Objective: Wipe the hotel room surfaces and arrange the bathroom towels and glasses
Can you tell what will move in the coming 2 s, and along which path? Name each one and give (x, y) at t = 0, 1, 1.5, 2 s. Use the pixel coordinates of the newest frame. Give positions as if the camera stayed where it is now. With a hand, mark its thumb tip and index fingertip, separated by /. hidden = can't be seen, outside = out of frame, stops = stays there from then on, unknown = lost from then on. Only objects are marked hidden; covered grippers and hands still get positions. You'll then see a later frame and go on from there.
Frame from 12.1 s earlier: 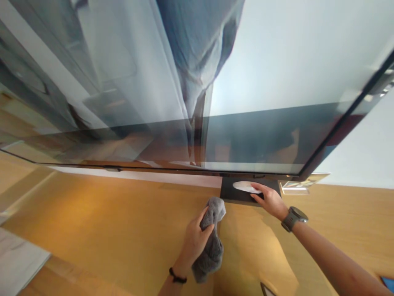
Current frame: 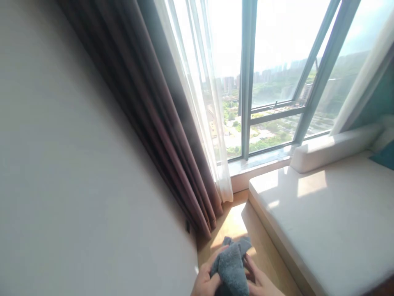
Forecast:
gray cleaning cloth: (231, 266) (241, 150) (238, 157) (206, 172)
left hand: (227, 270)/(232, 250) (232, 142)/(232, 147) (243, 158)/(244, 157) (210, 173)/(211, 171)
right hand: (241, 283)/(233, 253) (253, 146)/(251, 152) unknown

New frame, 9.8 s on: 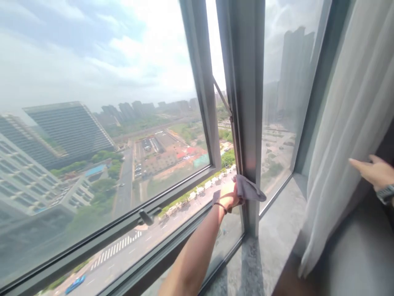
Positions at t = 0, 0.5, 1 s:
right hand: (344, 157)/(366, 157) (282, 269)/(276, 265) (270, 222)/(264, 207)

